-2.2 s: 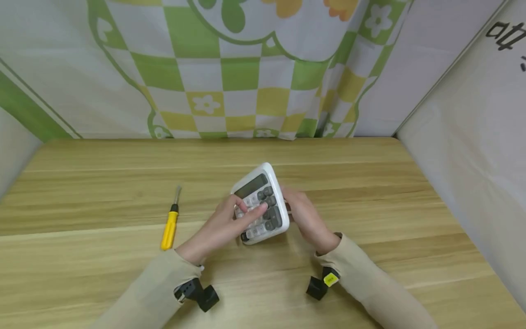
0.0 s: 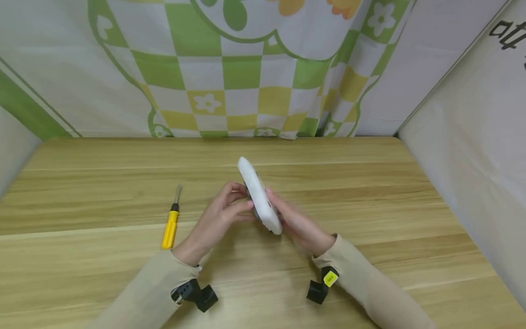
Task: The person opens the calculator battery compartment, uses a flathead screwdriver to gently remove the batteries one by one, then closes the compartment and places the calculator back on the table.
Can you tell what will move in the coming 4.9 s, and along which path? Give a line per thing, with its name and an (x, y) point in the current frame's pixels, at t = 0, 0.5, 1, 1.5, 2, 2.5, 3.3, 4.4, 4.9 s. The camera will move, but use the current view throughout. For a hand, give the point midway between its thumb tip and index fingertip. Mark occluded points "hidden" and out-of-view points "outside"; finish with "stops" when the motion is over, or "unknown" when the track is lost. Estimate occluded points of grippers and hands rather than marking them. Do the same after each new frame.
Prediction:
white calculator: (260, 196) (253, 193) (254, 197) (253, 199) (254, 202) (254, 205) (254, 210) stops
left hand: (244, 194) (235, 185) (231, 186) (228, 191) (227, 195) (228, 201) (229, 209) stops
right hand: (254, 192) (260, 196) (266, 196) (269, 195) (271, 196) (272, 196) (271, 201) stops

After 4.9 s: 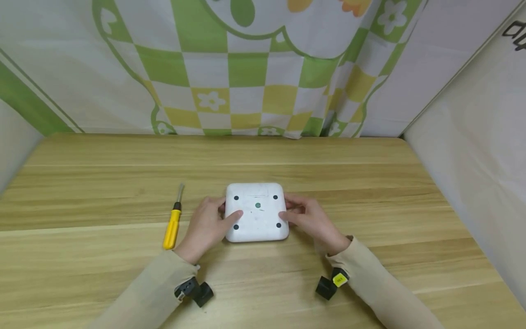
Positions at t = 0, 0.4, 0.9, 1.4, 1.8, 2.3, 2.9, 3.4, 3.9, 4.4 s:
white battery cover: (256, 190) (256, 190) (256, 190) (256, 190) (256, 190) (245, 189) (246, 189) (246, 190) (246, 189) (247, 184)
left hand: (231, 209) (228, 205) (234, 199) stops
right hand: (274, 204) (274, 204) (269, 201) (256, 195) (249, 193) (246, 192) (248, 195) (247, 195) (247, 195) (247, 186)

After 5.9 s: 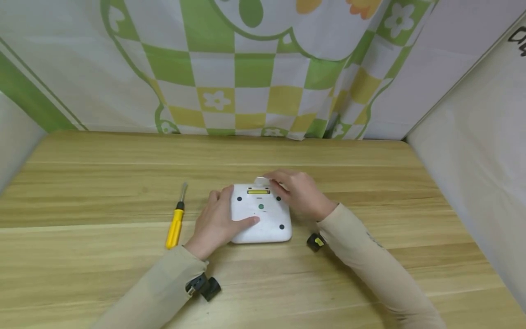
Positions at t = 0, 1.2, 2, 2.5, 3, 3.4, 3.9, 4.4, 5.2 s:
white battery cover: (261, 182) (301, 185) (306, 194) (308, 197) stops
right hand: (260, 180) (296, 185) (302, 194) (304, 196) (305, 197) (305, 197) (302, 196) (277, 199) (267, 215)

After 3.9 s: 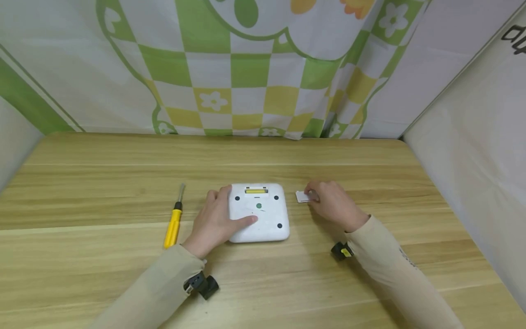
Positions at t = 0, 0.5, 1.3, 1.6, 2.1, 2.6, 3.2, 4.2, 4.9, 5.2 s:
yellow-handled screwdriver: (175, 217) (175, 217) (175, 217) (175, 217) (175, 217) hidden hidden (176, 215) (194, 198) (204, 197)
left hand: (236, 200) (236, 200) (236, 200) (236, 200) (231, 200) (205, 202) (180, 200) (174, 210) (197, 192) (206, 195)
right hand: (299, 196) (274, 199) (265, 214) stops

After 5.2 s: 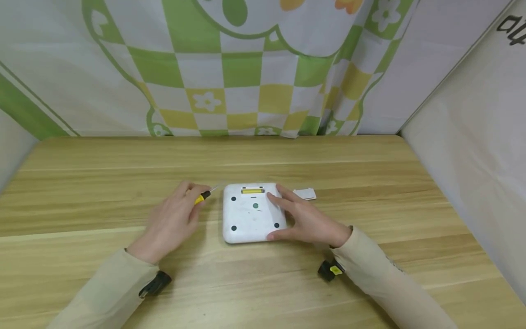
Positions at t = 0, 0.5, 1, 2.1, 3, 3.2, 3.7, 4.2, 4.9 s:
yellow-handled screwdriver: (200, 198) (209, 200) (215, 195) (233, 184) (213, 194) (212, 197) (213, 196) (218, 191) (215, 191)
left hand: (201, 196) (211, 199) (215, 195) (220, 188) (212, 196) (212, 196) (212, 196) (215, 192) (214, 192)

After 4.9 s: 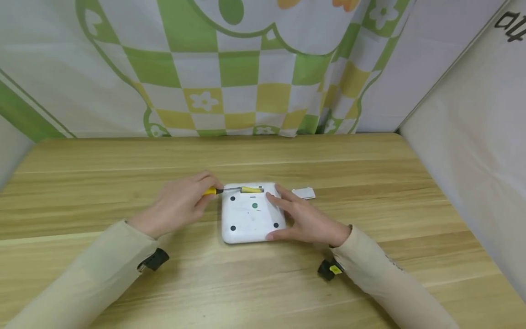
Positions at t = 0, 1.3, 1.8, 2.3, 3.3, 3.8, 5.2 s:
yellow-handled screwdriver: (214, 191) (211, 197) (218, 196) (223, 196) (227, 195) (224, 195) (197, 203)
yellow battery: (252, 190) (252, 190) (251, 190) (251, 189) (257, 137) stops
left hand: (213, 193) (210, 198) (217, 198) (223, 197) (226, 195) (224, 193) (197, 195)

